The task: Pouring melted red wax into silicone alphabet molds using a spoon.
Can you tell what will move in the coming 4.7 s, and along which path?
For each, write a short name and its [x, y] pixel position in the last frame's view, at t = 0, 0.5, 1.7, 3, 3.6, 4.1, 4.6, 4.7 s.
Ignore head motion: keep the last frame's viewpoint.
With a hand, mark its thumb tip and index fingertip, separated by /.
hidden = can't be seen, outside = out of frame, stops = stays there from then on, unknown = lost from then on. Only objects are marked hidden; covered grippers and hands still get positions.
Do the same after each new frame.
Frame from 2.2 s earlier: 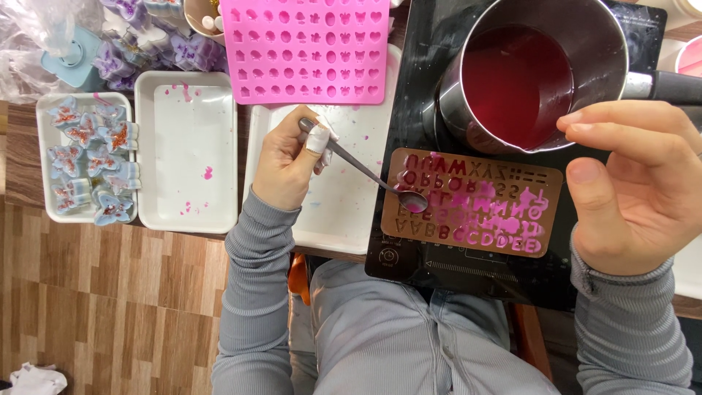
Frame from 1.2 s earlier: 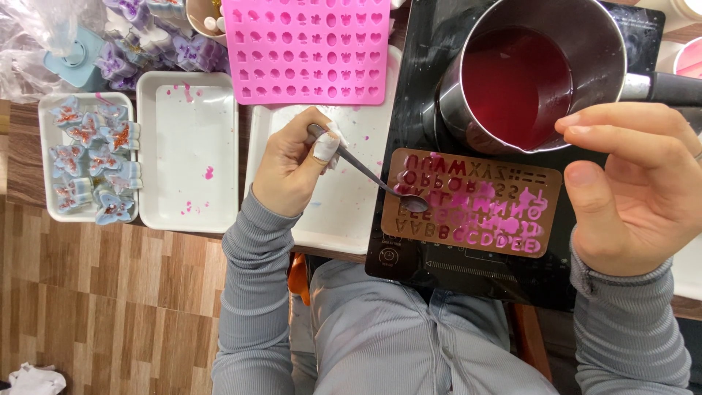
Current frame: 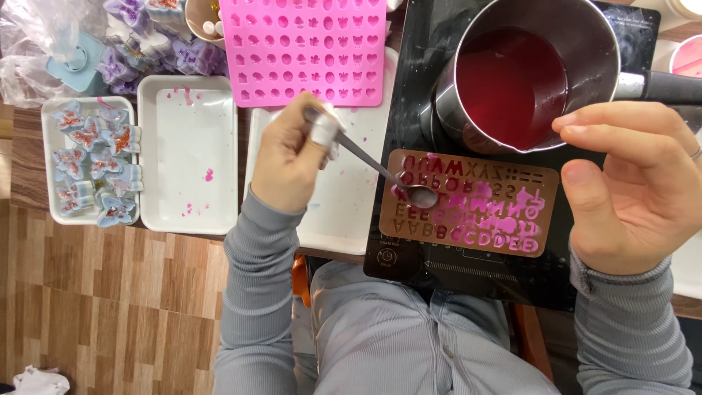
long-handled metal spoon: [373, 163] [396, 116] outside [486, 78] [470, 75] [436, 76] [509, 59] [548, 59]
left hand: [331, 120]/[336, 130] [346, 43]/[350, 71] outside [440, 63]/[431, 77] [399, 69]/[395, 74] [397, 70]/[396, 74] [436, 59]/[436, 55] [432, 60]/[432, 56]
right hand: [571, 153]/[579, 136] [540, 139]/[542, 103] [613, 18]/outside [565, 48]/[565, 11] [595, 57]/[592, 20] [468, 76]/[456, 44] [514, 60]/[518, 28] [558, 49]/[570, 32]

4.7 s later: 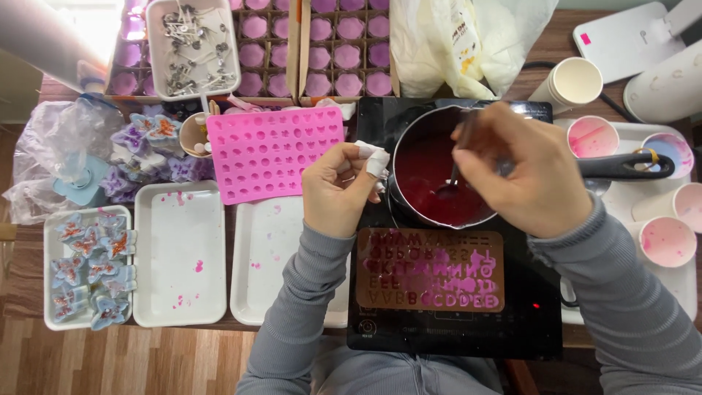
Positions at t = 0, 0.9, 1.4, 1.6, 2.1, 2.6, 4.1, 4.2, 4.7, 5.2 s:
long-handled metal spoon: [456, 159] [490, 189] [470, 191] [470, 188] [480, 192] [485, 192] [479, 206] [479, 211] [500, 239] [505, 266]
left hand: [379, 159]/[378, 154] [377, 168]/[378, 168] [375, 170]/[381, 168] [379, 174]/[382, 170] [380, 186]/[384, 182] [381, 199]/[388, 195] [392, 216]/[399, 211] [407, 222]/[408, 213] [426, 238]/[414, 199] [422, 261]/[390, 211]
right hand: [461, 153]/[466, 142] [536, 182]/[535, 175] [545, 193]/[533, 191] [553, 193]/[540, 191] [561, 211]/[548, 205] [525, 214]/[519, 202] [558, 242]/[542, 232] [563, 247]/[547, 238] [593, 272]/[575, 264] [599, 289]/[578, 286]

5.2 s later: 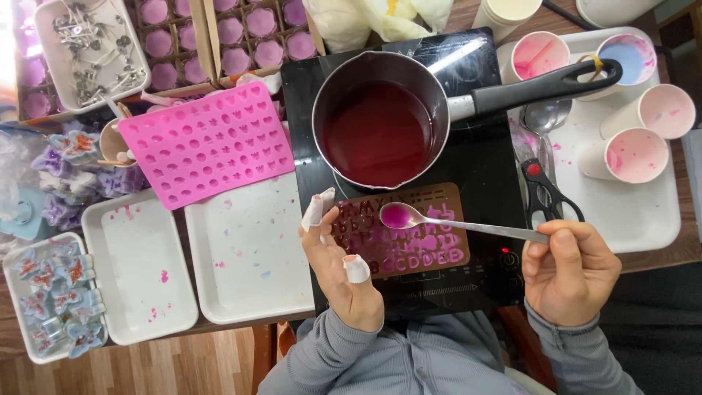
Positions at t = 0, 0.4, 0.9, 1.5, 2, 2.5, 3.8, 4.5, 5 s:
long-handled metal spoon: [466, 225] [454, 216] [454, 214] [456, 215] [459, 220] [459, 220] [474, 214] [479, 214] [479, 222]
left hand: [353, 251]/[317, 203] [358, 241]/[319, 194] [364, 238]/[324, 193] [360, 238]/[320, 192] [359, 238]/[317, 191] [364, 240]/[321, 194] [378, 238]/[329, 192] stops
right hand: [563, 231]/[542, 232] [535, 220]/[520, 218] [531, 217]/[517, 218] [531, 221]/[516, 221] [533, 226]/[520, 226] [542, 223]/[526, 224] [544, 217]/[530, 214] [545, 221]/[533, 217] [545, 230]/[535, 224]

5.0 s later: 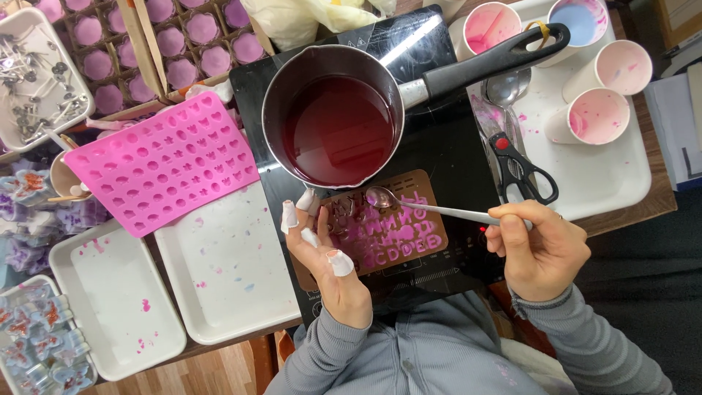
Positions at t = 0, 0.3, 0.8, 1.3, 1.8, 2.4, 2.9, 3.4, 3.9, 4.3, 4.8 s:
long-handled metal spoon: [445, 211] [444, 211] [420, 225] [429, 220] [441, 175] [339, 139] [368, 146] [368, 147] [393, 145] [452, 169] [464, 185]
left hand: [336, 246]/[286, 204] [335, 245]/[285, 205] [335, 249]/[284, 206] [328, 251]/[279, 206] [326, 268]/[273, 215] [315, 268]/[267, 214] [336, 270]/[284, 212] [338, 282]/[274, 226] [364, 276]/[300, 220] [367, 274]/[322, 215] [366, 261]/[325, 208]
right hand: [509, 211]/[499, 206] [507, 213]/[498, 208] [475, 247]/[479, 239] [507, 229]/[502, 222] [534, 175]/[516, 178] [373, 123]/[372, 118] [407, 122]/[399, 124] [434, 119]/[421, 124] [481, 117]/[467, 123] [556, 137]/[537, 144] [539, 160]/[525, 169]

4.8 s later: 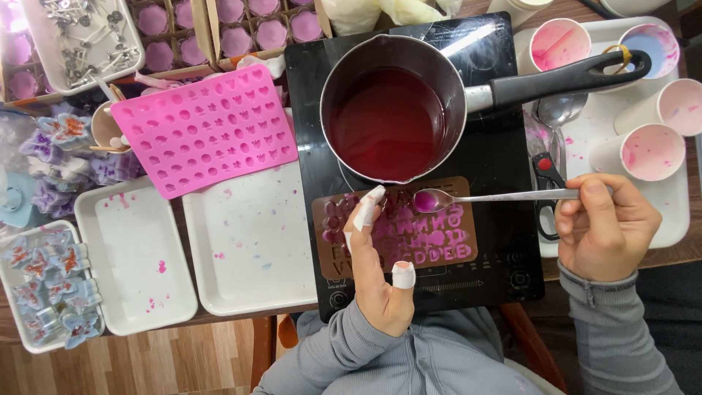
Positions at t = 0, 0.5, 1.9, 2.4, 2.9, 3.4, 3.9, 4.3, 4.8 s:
long-handled metal spoon: [505, 196] [501, 193] [484, 143] [430, 140] [383, 148] [402, 139] [412, 144] [418, 140] [431, 142]
left hand: [409, 258]/[370, 198] [409, 255]/[370, 198] [389, 266]/[336, 201] [403, 264]/[346, 196] [397, 260]/[341, 193] [398, 260]/[342, 191] [395, 256]/[338, 185] [396, 256]/[336, 187] [393, 259]/[340, 195]
right hand: [591, 182]/[574, 190] [578, 177]/[561, 187] [603, 116]/[580, 130] [486, 127]/[479, 134] [394, 162]/[401, 144] [437, 135]/[435, 131] [457, 138]/[447, 135] [481, 132]/[465, 133] [512, 134]/[493, 137]

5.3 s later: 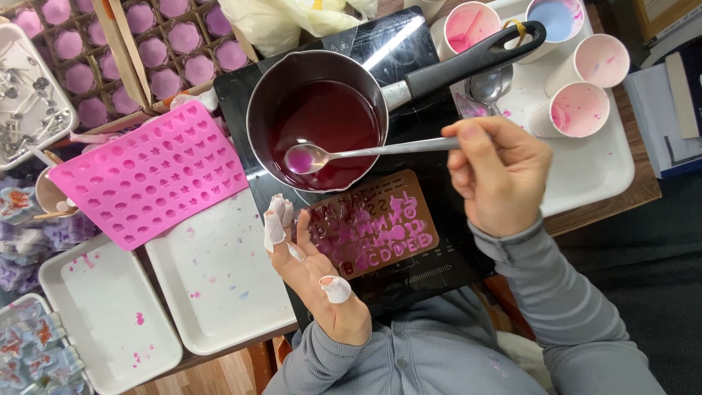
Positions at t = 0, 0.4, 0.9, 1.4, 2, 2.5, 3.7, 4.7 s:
long-handled metal spoon: [375, 150] [442, 177] [446, 184] [452, 179] [454, 180] [455, 178] [425, 206] [421, 212]
right hand: [470, 127]/[455, 131] [545, 146]/[524, 158] [527, 157]/[514, 161] [521, 155]/[510, 160] [520, 160]/[512, 167] [520, 158]/[512, 166] [495, 207]/[500, 201] [484, 215]/[491, 206]

